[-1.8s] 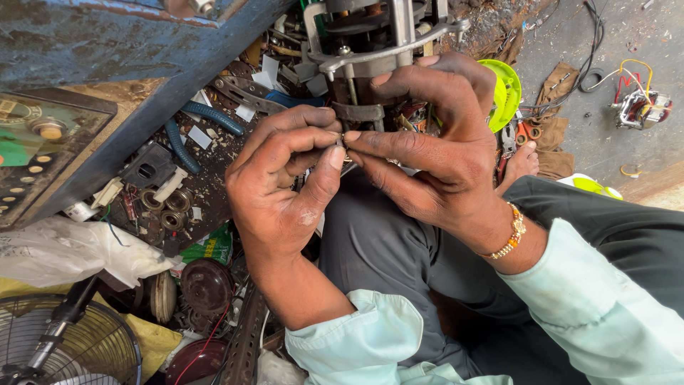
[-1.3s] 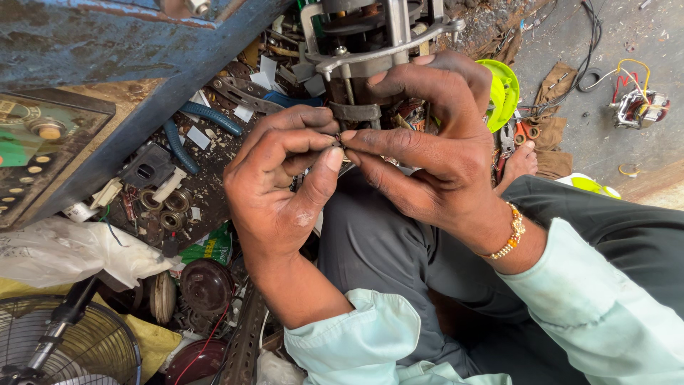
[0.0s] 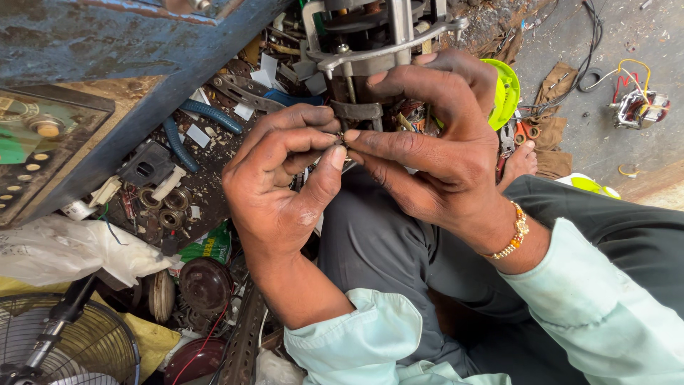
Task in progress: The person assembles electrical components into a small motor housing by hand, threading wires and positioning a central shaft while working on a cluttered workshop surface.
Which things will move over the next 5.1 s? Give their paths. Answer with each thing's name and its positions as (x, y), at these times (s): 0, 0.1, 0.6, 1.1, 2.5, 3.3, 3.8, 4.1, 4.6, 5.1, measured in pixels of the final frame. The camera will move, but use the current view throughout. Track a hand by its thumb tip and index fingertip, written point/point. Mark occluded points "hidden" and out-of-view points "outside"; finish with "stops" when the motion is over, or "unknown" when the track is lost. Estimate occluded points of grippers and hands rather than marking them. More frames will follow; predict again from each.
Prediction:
small metal spring piece with thin wire: (342, 141) (341, 141) (335, 147) (349, 128) (349, 168) (356, 168) stops
left hand: (341, 150)/(329, 136) (341, 152)/(329, 135) (329, 157)/(319, 141) (334, 134)/(332, 117) (342, 171)/(284, 146) (347, 176)/(292, 154) (347, 178)/(299, 159) (347, 174)/(322, 156) (347, 175)/(301, 164) (348, 176)/(299, 162)
right hand: (354, 163)/(353, 135) (353, 161)/(353, 136) (354, 165)/(351, 135) (365, 161)/(369, 138) (359, 186)/(360, 166) (368, 183)/(370, 163) stops

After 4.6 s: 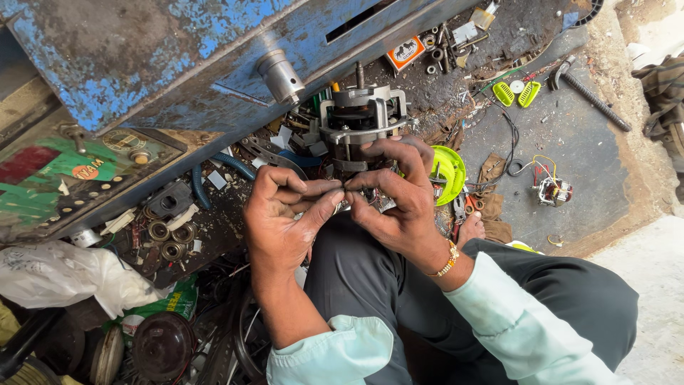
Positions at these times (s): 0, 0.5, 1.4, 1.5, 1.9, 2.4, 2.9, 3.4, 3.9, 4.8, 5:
left hand: (334, 196)/(301, 185) (336, 196)/(300, 182) (335, 195)/(294, 184) (335, 195)/(291, 183) (337, 193)/(297, 182) (335, 194)/(297, 185) (333, 193)/(307, 179) (336, 198)/(313, 187) (338, 200)/(321, 195) stops

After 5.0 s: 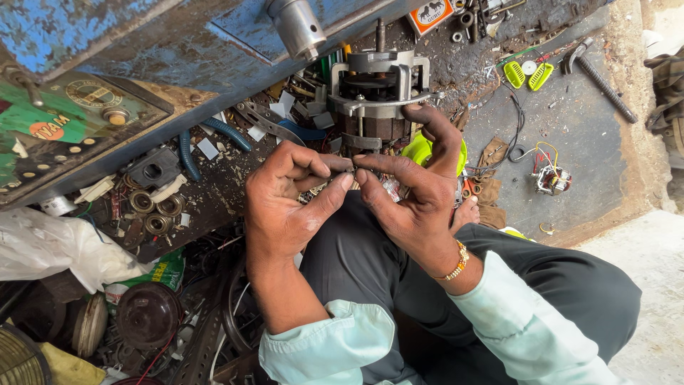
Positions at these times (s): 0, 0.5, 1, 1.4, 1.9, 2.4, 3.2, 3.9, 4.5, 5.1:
left hand: (347, 180)/(324, 170) (347, 183)/(326, 175) (347, 181)/(323, 176) (342, 178)/(325, 172) (346, 182)/(337, 159) (350, 176)/(316, 170) (342, 181)/(315, 185) (343, 183)/(319, 177) (347, 183)/(322, 176) (345, 181)/(330, 175)
right hand: (359, 179)/(364, 158) (361, 176)/(367, 157) (362, 180)/(365, 157) (359, 182)/(359, 155) (358, 184)/(361, 161) (357, 178)/(361, 152) (356, 183)/(354, 153) (352, 184)/(352, 150) (355, 184)/(357, 155) (356, 181)/(359, 153)

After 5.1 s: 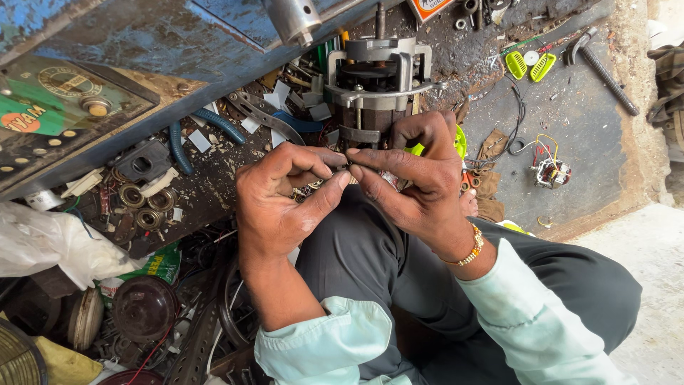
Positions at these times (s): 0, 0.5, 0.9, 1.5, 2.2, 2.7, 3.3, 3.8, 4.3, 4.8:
small metal spring piece with thin wire: (347, 166) (347, 167) (346, 168) (346, 164) (342, 156) (345, 162) (336, 164) (330, 169) (355, 164) (357, 167)
left hand: (345, 178)/(329, 172) (344, 180)/(329, 172) (339, 178)/(322, 168) (336, 171)/(333, 151) (327, 163)/(327, 150) (326, 163)/(330, 151) (318, 164)/(329, 149) (315, 171)/(335, 154) (348, 178)/(344, 159) (350, 178)/(344, 159)
right hand: (356, 178)/(359, 149) (355, 177)/(357, 152) (353, 177)/(358, 151) (355, 177)/(362, 152) (361, 177)/(364, 152) (364, 179)/(367, 153) (367, 182)/(369, 152) (387, 167)/(393, 143) (369, 183)/(374, 149) (369, 181)/(374, 148)

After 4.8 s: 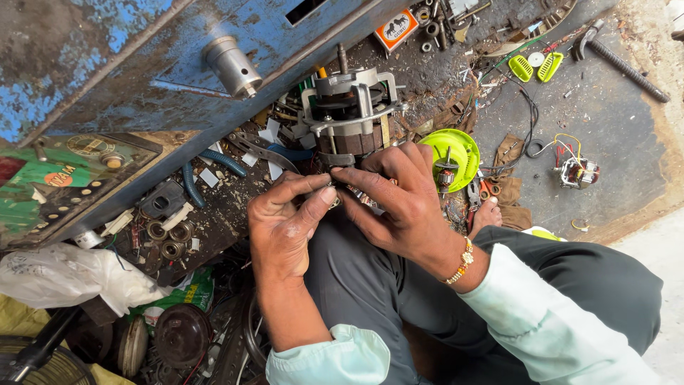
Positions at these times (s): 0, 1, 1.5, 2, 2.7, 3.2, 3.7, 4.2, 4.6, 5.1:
right hand: (345, 197)/(339, 168) (341, 202)/(336, 179) (342, 203)/(335, 179) (342, 204)/(337, 182) stops

